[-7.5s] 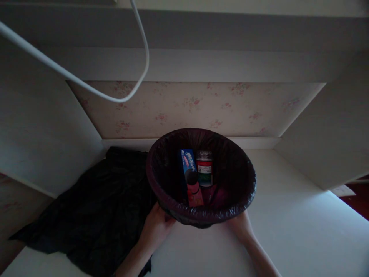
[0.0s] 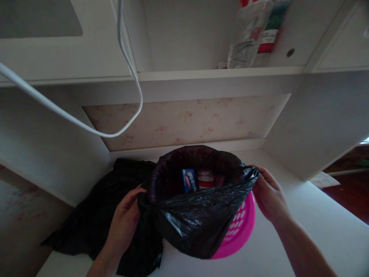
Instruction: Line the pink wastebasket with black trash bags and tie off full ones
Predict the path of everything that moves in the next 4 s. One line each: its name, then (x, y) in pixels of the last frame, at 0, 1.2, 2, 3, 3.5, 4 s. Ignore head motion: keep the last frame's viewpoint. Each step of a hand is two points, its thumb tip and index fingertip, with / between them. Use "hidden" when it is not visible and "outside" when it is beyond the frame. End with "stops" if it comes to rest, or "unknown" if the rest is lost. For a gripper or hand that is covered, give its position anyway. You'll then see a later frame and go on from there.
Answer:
filled black trash bag: (199, 206) (178, 198) (195, 183) (200, 188) stops
left hand: (143, 196)/(143, 191) (145, 174)/(141, 174) (119, 176)/(116, 173) (123, 159)/(125, 148) (136, 155)/(135, 152) (125, 171)/(134, 153)
right hand: (252, 172)/(249, 169) (217, 144)/(215, 134) (257, 140)/(262, 142) (282, 141)/(277, 137) (260, 146)/(259, 145) (266, 159)/(256, 152)

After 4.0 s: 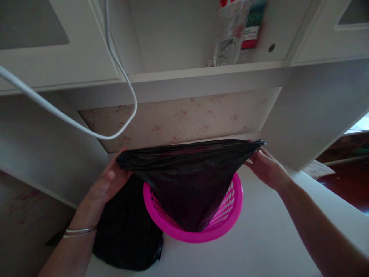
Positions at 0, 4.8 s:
right hand: (255, 151)/(246, 145) (209, 184)/(201, 170)

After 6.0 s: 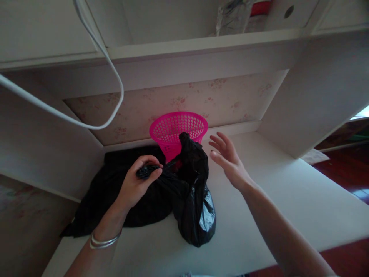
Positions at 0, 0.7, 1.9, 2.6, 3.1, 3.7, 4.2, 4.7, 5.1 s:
filled black trash bag: (190, 196) (187, 190) (183, 196) (183, 190) (185, 190) (188, 191) (190, 199) (193, 204) (193, 203)
left hand: (160, 170)/(156, 162) (128, 175)/(128, 179) (134, 189)/(133, 173) (106, 168)/(103, 165) (128, 174)/(129, 172) (97, 170)/(84, 168) (103, 191)/(102, 180) (125, 223)/(127, 206) (113, 206)/(107, 174)
right hand: (212, 153)/(216, 133) (249, 140)/(250, 138) (235, 176)/(217, 157) (266, 144)/(266, 127) (228, 142)/(225, 141) (267, 136)/(273, 125) (264, 157)/(265, 149) unknown

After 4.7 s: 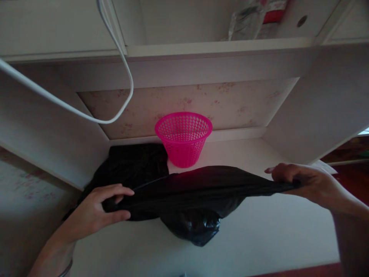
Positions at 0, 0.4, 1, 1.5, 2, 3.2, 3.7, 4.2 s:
filled black trash bag: (193, 202) (193, 199) (196, 196) (192, 191) (192, 193) (194, 220) stops
left hand: (127, 212)/(129, 196) (117, 194)/(113, 165) unknown

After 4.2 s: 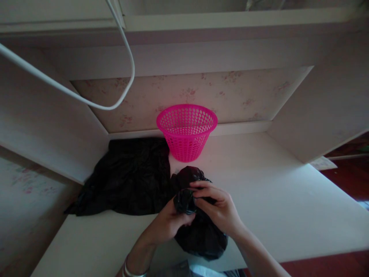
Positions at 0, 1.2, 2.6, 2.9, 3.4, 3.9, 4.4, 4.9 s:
filled black trash bag: (199, 218) (194, 212) (202, 220) (202, 217) (203, 213) (202, 210) (204, 213) (219, 215)
left hand: (198, 214)/(198, 201) (188, 190)/(188, 179) (188, 211)/(201, 205) (189, 211)/(203, 206) (192, 229)/(201, 231) (198, 183)/(200, 185) (203, 207)/(216, 206) (167, 177)/(176, 179)
right hand: (193, 200)/(191, 201) (198, 204)/(194, 210) (204, 198)/(194, 178) (198, 181)/(198, 191) (205, 158)/(204, 165) (202, 177)/(198, 173) (200, 204)/(194, 198) (228, 194)/(215, 190)

